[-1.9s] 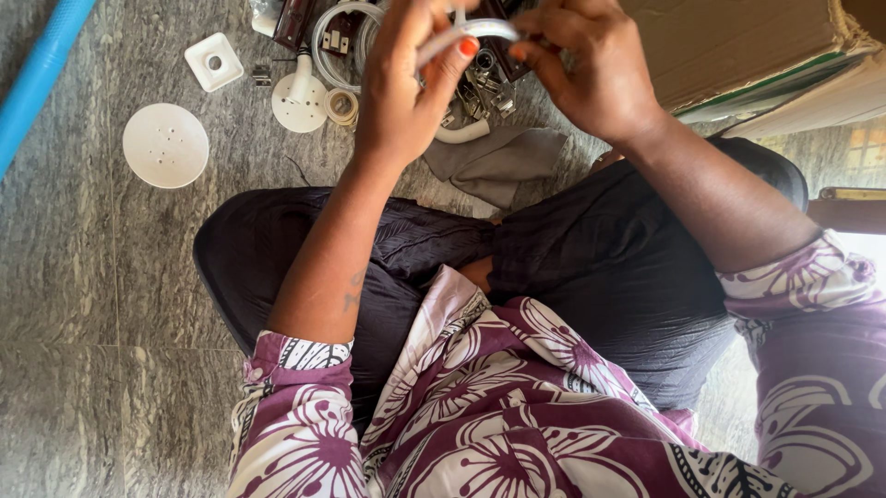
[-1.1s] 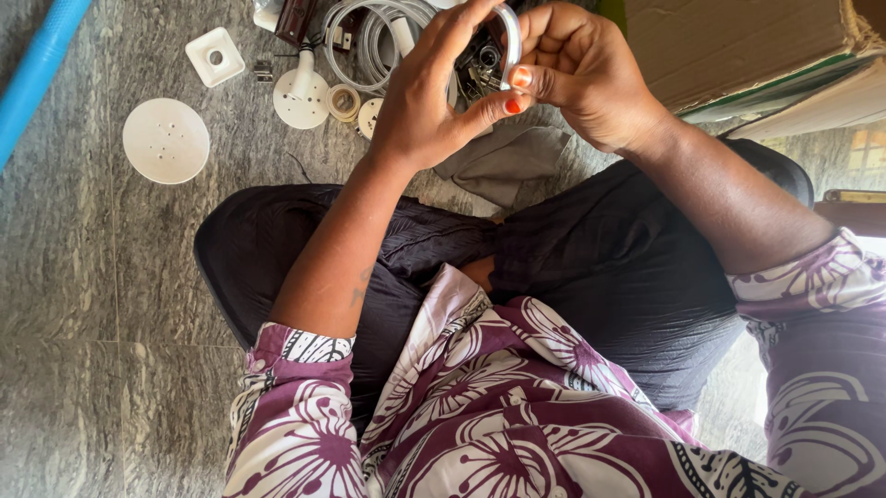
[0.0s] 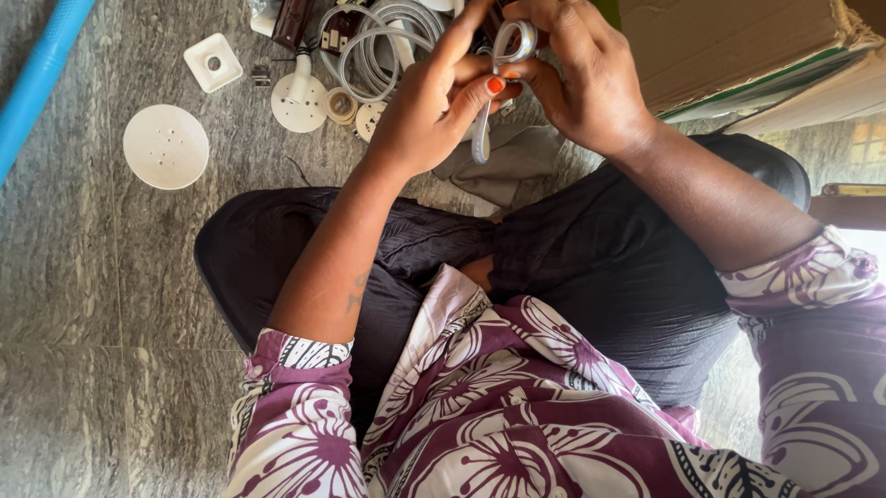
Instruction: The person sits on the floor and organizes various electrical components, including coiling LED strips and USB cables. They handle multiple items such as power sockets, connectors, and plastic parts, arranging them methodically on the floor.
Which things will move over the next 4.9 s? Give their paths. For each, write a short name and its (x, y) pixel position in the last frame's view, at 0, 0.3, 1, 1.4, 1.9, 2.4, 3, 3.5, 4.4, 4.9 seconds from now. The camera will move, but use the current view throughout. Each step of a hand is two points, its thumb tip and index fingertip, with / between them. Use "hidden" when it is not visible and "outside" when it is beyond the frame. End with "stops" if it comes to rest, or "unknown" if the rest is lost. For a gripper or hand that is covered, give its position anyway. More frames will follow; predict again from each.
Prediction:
white LED strip: (509, 44) (516, 48) (511, 69) (507, 64) (511, 66) (492, 41) (440, 29) (463, 77) (479, 58) (467, 52)
left hand: (499, 79)/outside (499, 75)/(512, 25) (540, 106)/(528, 28) (539, 103)/(520, 17) (550, 98)/(527, 25) (522, 58)/outside (463, 27)/outside (481, 89)/(471, 46) (501, 78)/(490, 51) (461, 51)/(470, 41)
right hand: (514, 65)/(527, 20) (543, 55)/(538, 21) (536, 64)/(537, 69) (512, 87)/(531, 64) (528, 71)/(532, 66) (507, 86)/(529, 32) (485, 108)/(470, 54) (490, 125)/(470, 51) (518, 60)/(494, 95) (498, 66)/(486, 57)

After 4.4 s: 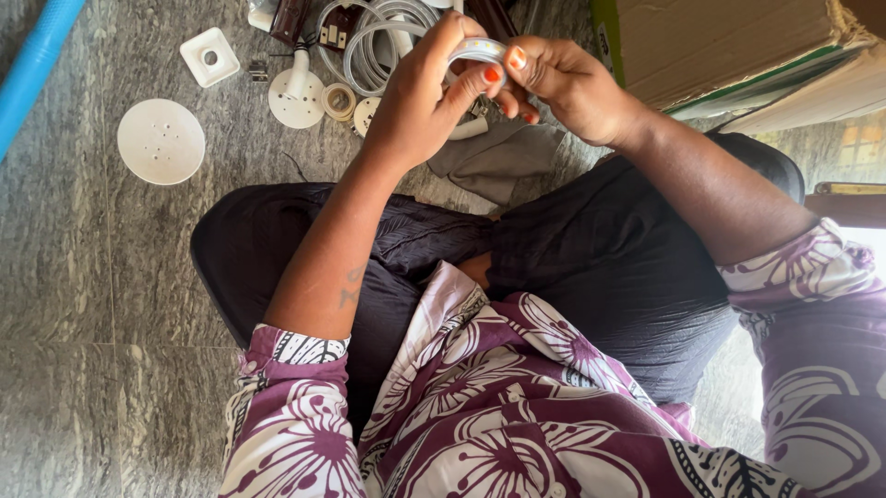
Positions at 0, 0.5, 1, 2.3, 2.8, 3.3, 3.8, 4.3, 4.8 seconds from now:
white LED strip: (478, 54) (466, 47) (488, 31) (498, 56) (482, 27) (483, 69) (492, 43) (488, 70) (493, 45)
left hand: (500, 73)/(489, 47) (460, 46)/(469, 37) (471, 39)/(495, 25) (490, 65)/(486, 65) (425, 18)/(467, 44) (480, 69)/(462, 93) (437, 33)/(475, 43) (479, 66)/(468, 81) (472, 44)/(490, 47)
right hand: (517, 56)/(493, 91) (497, 61)/(485, 52) (513, 48)/(506, 33) (498, 68)/(514, 64) (491, 66)/(497, 32) (504, 86)/(511, 70) (479, 91)/(489, 32) (506, 84)/(513, 66) (499, 70)/(504, 39)

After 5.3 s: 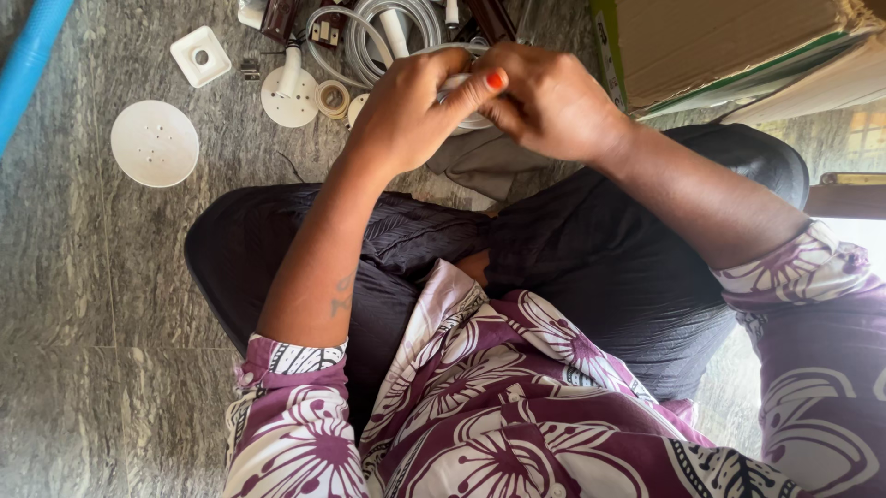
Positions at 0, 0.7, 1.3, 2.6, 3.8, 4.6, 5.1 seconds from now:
white LED strip: (464, 87) (480, 49) (468, 80) (400, 34) (486, 72) (493, 32) (471, 18)
left hand: (497, 82)/(466, 96) (427, 52)/(458, 45) (503, 86)/(462, 78) (336, 19)/(384, 43) (444, 43)/(469, 65) (484, 23)/(467, 8) outside/(452, 9)
right hand: (488, 99)/(484, 74) (485, 109)/(497, 52) (486, 94)/(490, 68) (497, 23)/outside (488, 85)/(487, 62) (507, 27)/(503, 20) (490, 48)/(483, 27)

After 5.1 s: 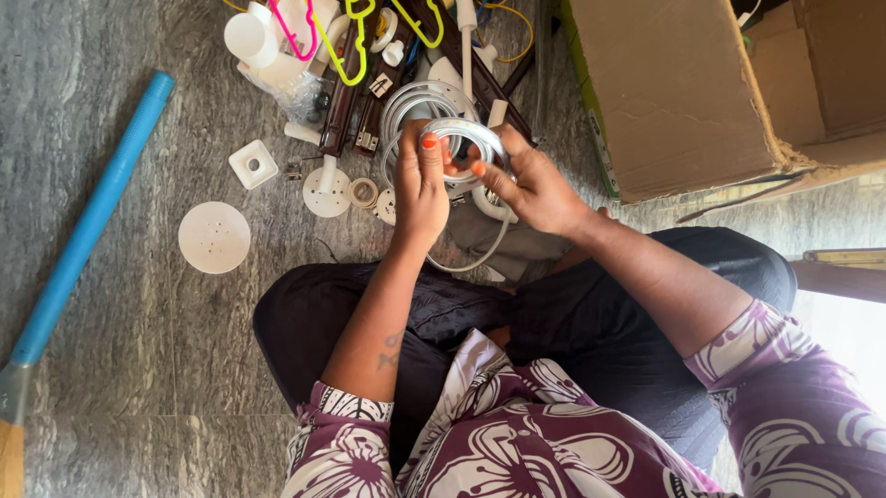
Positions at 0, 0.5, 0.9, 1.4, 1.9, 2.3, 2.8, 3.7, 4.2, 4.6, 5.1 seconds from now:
white LED strip: (462, 148) (472, 168) (487, 158) (483, 141) (480, 178) (474, 166) (477, 157) (466, 148) (468, 140) (470, 170) (470, 150)
left hand: (433, 133)/(448, 138) (484, 160)/(470, 168) (456, 146)/(469, 157) (431, 134)/(460, 135) (504, 186)/(492, 138) (478, 154)/(474, 124) (489, 166)/(475, 142) (433, 140)/(449, 131) (424, 138)/(444, 118) (494, 173)/(476, 138) (468, 159)/(460, 132)
right hand: (478, 172)/(473, 154) (495, 186)/(497, 161) (480, 177)/(489, 143) (499, 153)/(498, 139) (491, 192)/(487, 167) (492, 173)/(476, 154) (493, 177)/(491, 156) (473, 180)/(478, 144) (482, 168)/(476, 151) (492, 182)/(487, 152) (477, 184)/(483, 162)

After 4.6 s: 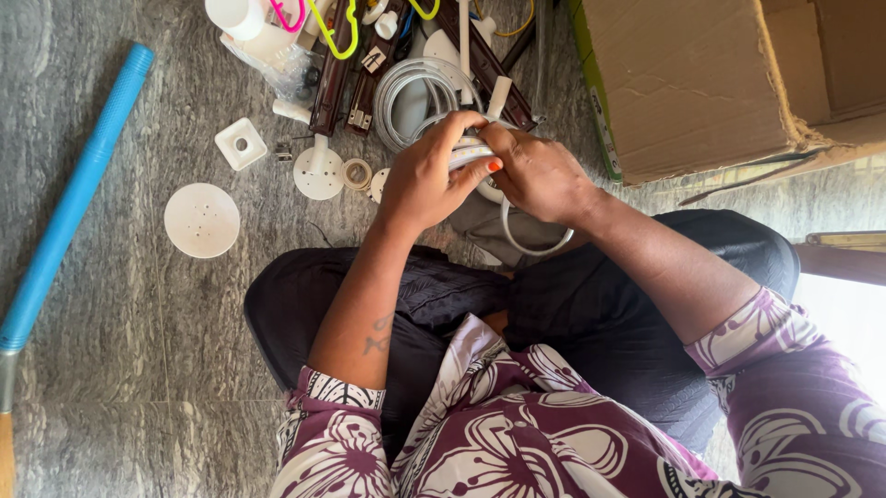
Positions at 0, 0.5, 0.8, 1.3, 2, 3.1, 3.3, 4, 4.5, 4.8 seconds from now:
white LED strip: (471, 155) (470, 134) (473, 123) (454, 118) (465, 140) (464, 127) (455, 128) (464, 124) (465, 156) (466, 147)
left hand: (495, 158)/(477, 121) (469, 142)/(460, 115) (441, 134)/(447, 106) (399, 116)/(420, 93) (473, 139)/(457, 100) (457, 127)/(449, 114) (431, 118)/(434, 115) (412, 119)/(440, 121) (486, 144)/(460, 140) (448, 115)/(446, 125)
right hand: (493, 167)/(488, 136) (478, 170)/(483, 147) (482, 163)/(478, 123) (485, 155)/(490, 121) (492, 155)/(497, 133) (557, 101)/(530, 111) (518, 114)/(506, 123) (490, 140)/(478, 138) (479, 169)/(490, 145) (474, 171)/(475, 136)

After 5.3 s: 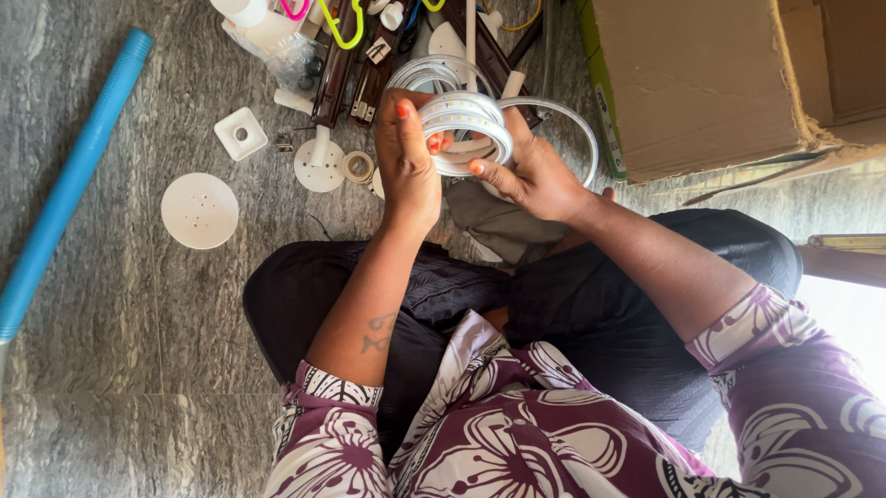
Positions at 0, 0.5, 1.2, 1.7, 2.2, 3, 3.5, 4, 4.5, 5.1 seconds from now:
white LED strip: (464, 131) (473, 141) (459, 118) (452, 120) (438, 113) (415, 97) (396, 107) (403, 117) (437, 110) (484, 136)
left hand: (401, 107)/(433, 114) (500, 167)/(462, 114) (417, 123)/(438, 108) (405, 94)/(434, 112) (383, 91)/(419, 88) (392, 100)/(404, 56) (442, 95)/(405, 66) (405, 97)/(412, 66) (468, 129)/(436, 88) (492, 179)/(478, 144)
right hand: (475, 168)/(485, 128) (493, 169)/(501, 123) (471, 174)/(480, 119) (479, 169)/(479, 136) (499, 121)/(497, 116) (487, 163)/(491, 151) (486, 173)/(499, 171) (508, 173)/(522, 156) (498, 170)/(504, 149) (498, 166)/(488, 111)

